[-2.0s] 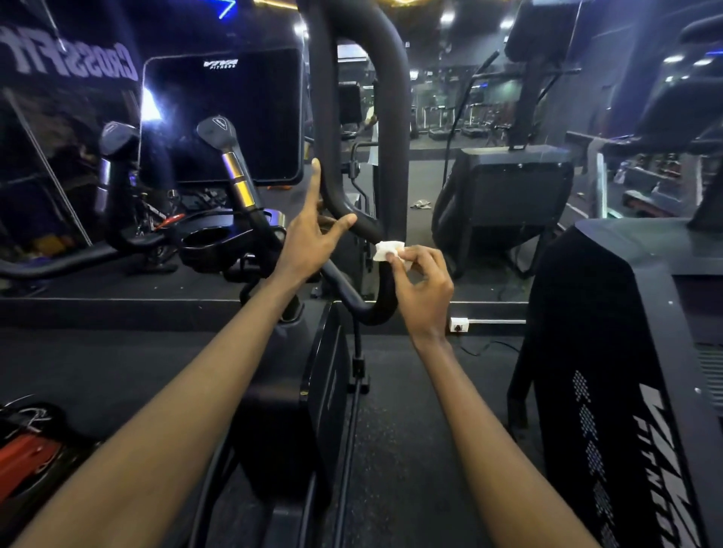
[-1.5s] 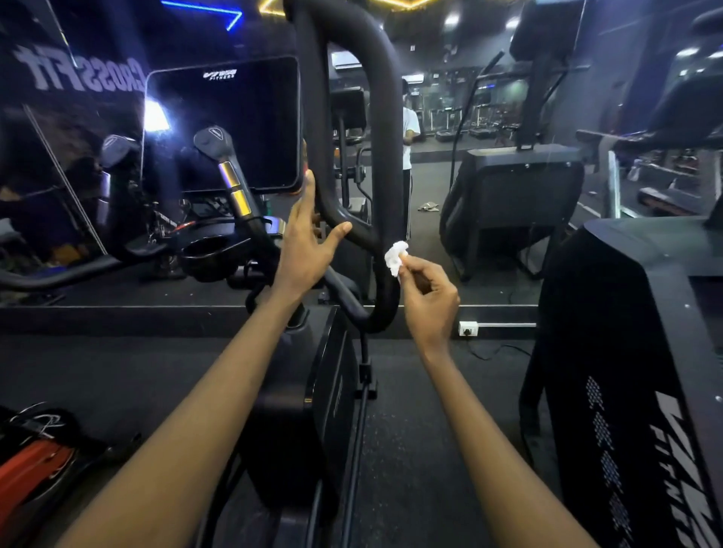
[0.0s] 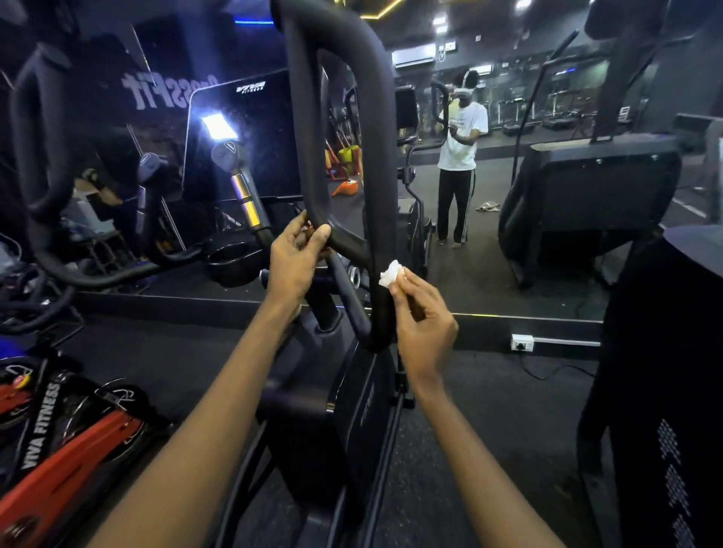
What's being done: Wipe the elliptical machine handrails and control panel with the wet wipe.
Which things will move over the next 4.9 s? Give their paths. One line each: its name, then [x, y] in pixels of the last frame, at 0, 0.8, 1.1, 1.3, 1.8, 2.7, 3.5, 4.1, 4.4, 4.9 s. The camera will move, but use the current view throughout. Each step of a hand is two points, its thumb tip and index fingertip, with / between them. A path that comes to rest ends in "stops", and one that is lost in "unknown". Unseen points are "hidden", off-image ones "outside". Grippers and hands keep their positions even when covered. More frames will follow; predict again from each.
white wet wipe: [390, 273] [373, 262] [366, 234] [356, 249] [326, 236] [307, 198] [293, 185] [285, 134] [286, 125] [281, 100]
left hand: [325, 232]/[319, 217] [326, 232]/[309, 198] [322, 231]/[311, 196] [312, 224]/[308, 196] [268, 215]/[285, 202] [308, 232]/[311, 203] [316, 234]/[310, 203] [319, 225]/[306, 179] [314, 207]/[293, 163] [313, 209]/[282, 162]
right hand: [395, 288]/[401, 274] [386, 278]/[384, 261] [380, 244]/[377, 230] [368, 264]/[363, 250] [341, 245]/[336, 237] [319, 204]/[315, 199] [306, 193]/[300, 181] [296, 139]/[292, 127] [296, 127]/[293, 110] [295, 111]/[292, 91]

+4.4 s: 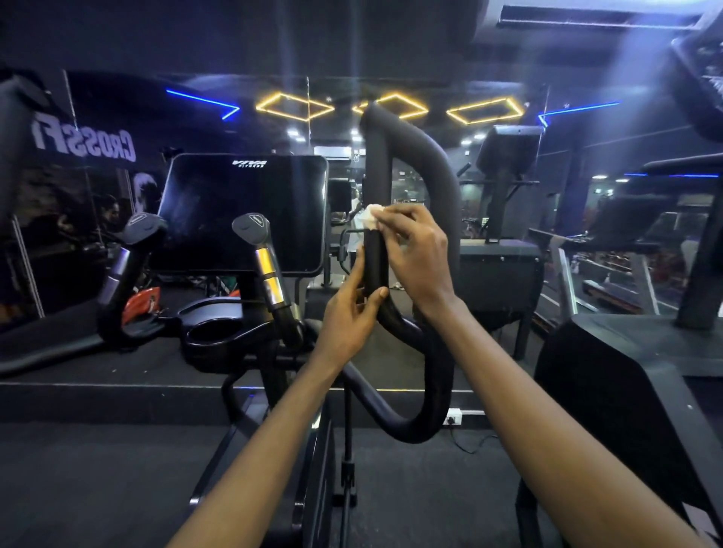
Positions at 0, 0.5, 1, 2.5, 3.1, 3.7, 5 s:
white wet wipe: [372, 216] [369, 194] [368, 202] [369, 118] [393, 121] [423, 153] [436, 255]
left hand: [383, 291]/[362, 248] [385, 293]/[363, 248] [390, 291]/[363, 234] [394, 214]/[367, 163] [394, 212]/[374, 158] [395, 221]/[378, 179] [393, 251]/[374, 210]
right hand: [384, 219]/[381, 204] [384, 206]/[379, 189] [384, 203]/[377, 192] [383, 115]/[375, 116] [414, 120]/[403, 119] [437, 159]/[426, 149] [455, 262]/[448, 247]

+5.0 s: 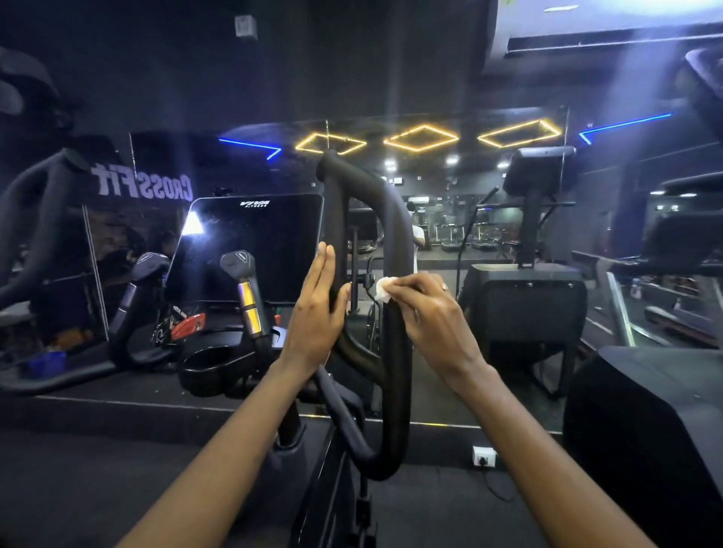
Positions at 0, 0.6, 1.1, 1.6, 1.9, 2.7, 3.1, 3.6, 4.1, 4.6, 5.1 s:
white wet wipe: [383, 289] [392, 333] [406, 323] [414, 298] [413, 299] [408, 262] [397, 227] [408, 214] [413, 217] [392, 179] [381, 179]
left hand: [346, 286]/[326, 248] [343, 287]/[321, 246] [344, 302]/[333, 256] [357, 303]/[347, 265] [365, 304]/[356, 268] [354, 271]/[330, 233] [350, 271]/[327, 235] [354, 251]/[338, 237] [358, 252]/[340, 233] [360, 240]/[346, 244] [361, 239]/[347, 244]
right hand: [402, 296]/[394, 281] [405, 344]/[401, 326] [418, 334]/[415, 316] [421, 293]/[419, 282] [420, 302]/[420, 293] [417, 266]/[418, 256] [408, 226]/[404, 223] [420, 220]/[416, 210] [421, 220]/[419, 213] [398, 180]/[395, 177] [389, 174]/[382, 177]

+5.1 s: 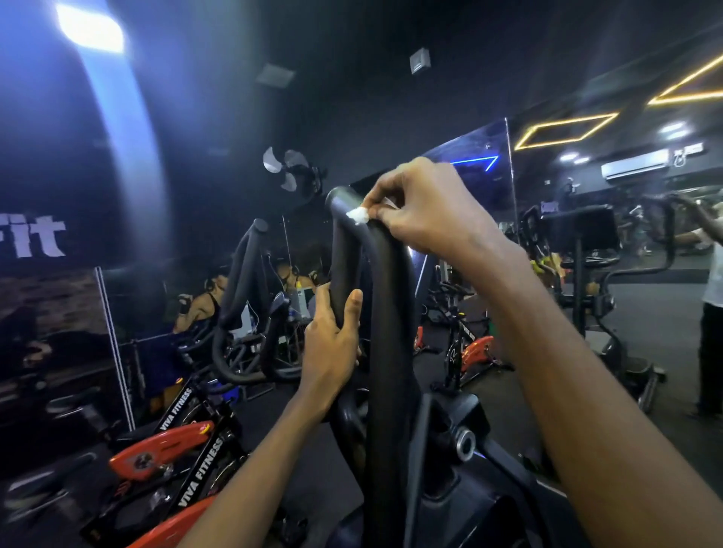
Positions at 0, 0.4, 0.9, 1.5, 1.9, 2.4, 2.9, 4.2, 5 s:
white wet wipe: [358, 215] [333, 214] [342, 200] [415, 278] [420, 339] [417, 350] [418, 367] [317, 361] [307, 260]
left hand: [356, 291]/[352, 295] [354, 283]/[342, 263] [349, 284]/[340, 259] [352, 294]/[345, 276] [349, 300]/[351, 298] [343, 304]/[353, 306] [335, 316]/[351, 325] [318, 362]/[340, 364] [325, 391]/[321, 340]
right hand: [366, 207]/[364, 211] [337, 211]/[340, 207] [362, 197]/[355, 199] [419, 291]/[414, 283] [415, 341]/[413, 336] [414, 356]/[405, 343] [411, 373]/[408, 361] [329, 366]/[323, 365] [310, 260]/[314, 255]

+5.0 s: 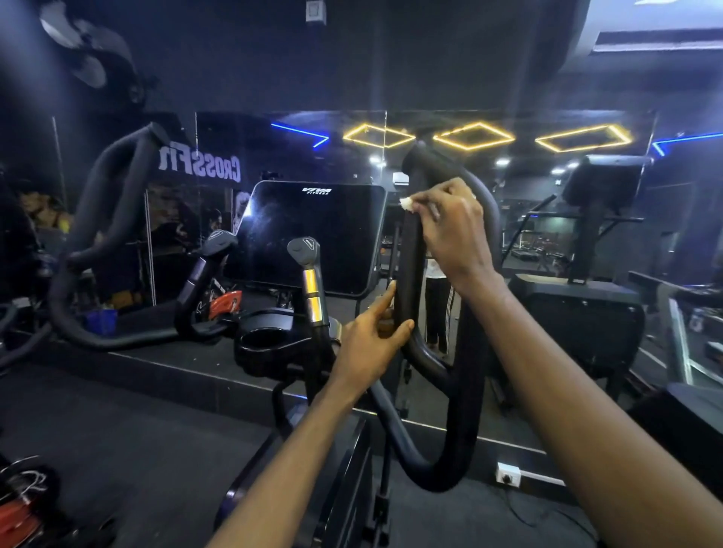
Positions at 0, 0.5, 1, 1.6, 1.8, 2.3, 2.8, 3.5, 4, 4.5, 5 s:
white wet wipe: [407, 203] [406, 186] [406, 185] [354, 230] [329, 263] [301, 270] [298, 258] [298, 250] stops
left hand: [411, 323]/[393, 280] [413, 324]/[397, 270] [412, 325]/[398, 270] [330, 311]/[342, 305] [287, 305]/[300, 298] [220, 287]/[223, 258] [204, 283]/[204, 266] [198, 290]/[201, 268] [203, 285]/[197, 267] [201, 283]/[205, 268] [254, 280]/[264, 259]
right hand: [418, 205]/[413, 200] [419, 190]/[413, 183] [423, 185]/[414, 175] [370, 233]/[362, 225] [339, 263]/[335, 258] [313, 270]/[308, 268] [307, 260]/[303, 257] [308, 253]/[304, 248] stops

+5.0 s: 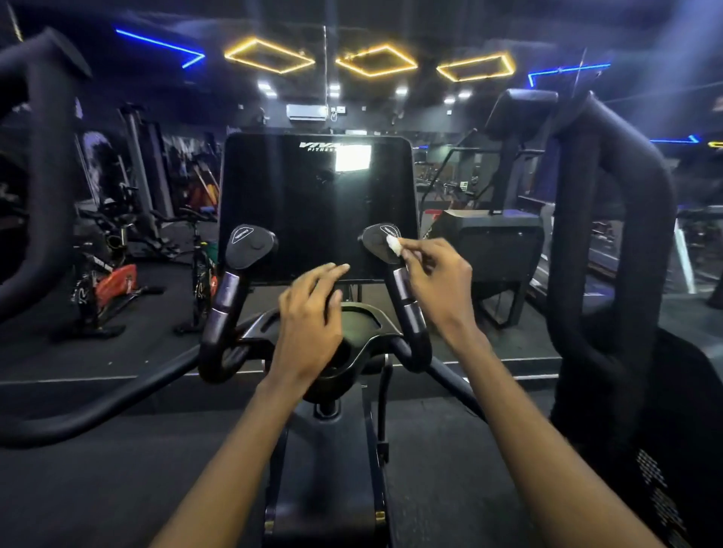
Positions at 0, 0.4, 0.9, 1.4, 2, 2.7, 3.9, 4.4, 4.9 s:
white wet wipe: [394, 244] [403, 280] [427, 319] [408, 332] [388, 311] [251, 236] [203, 302] [241, 321] [227, 339]
left hand: [338, 296]/[347, 265] [392, 274]/[364, 254] [399, 291]/[390, 277] [406, 291]/[395, 289] [355, 268]/[359, 258] [233, 305]/[217, 281] [214, 358]/[204, 336] [209, 359]/[199, 334] [207, 359]/[201, 337]
right hand: [407, 254]/[400, 243] [419, 290]/[414, 279] [433, 330]/[430, 316] [423, 341]/[419, 327] [395, 315]/[394, 308] [264, 247]/[257, 239] [227, 309]/[216, 301] [244, 322]/[244, 318] [236, 334]/[234, 329]

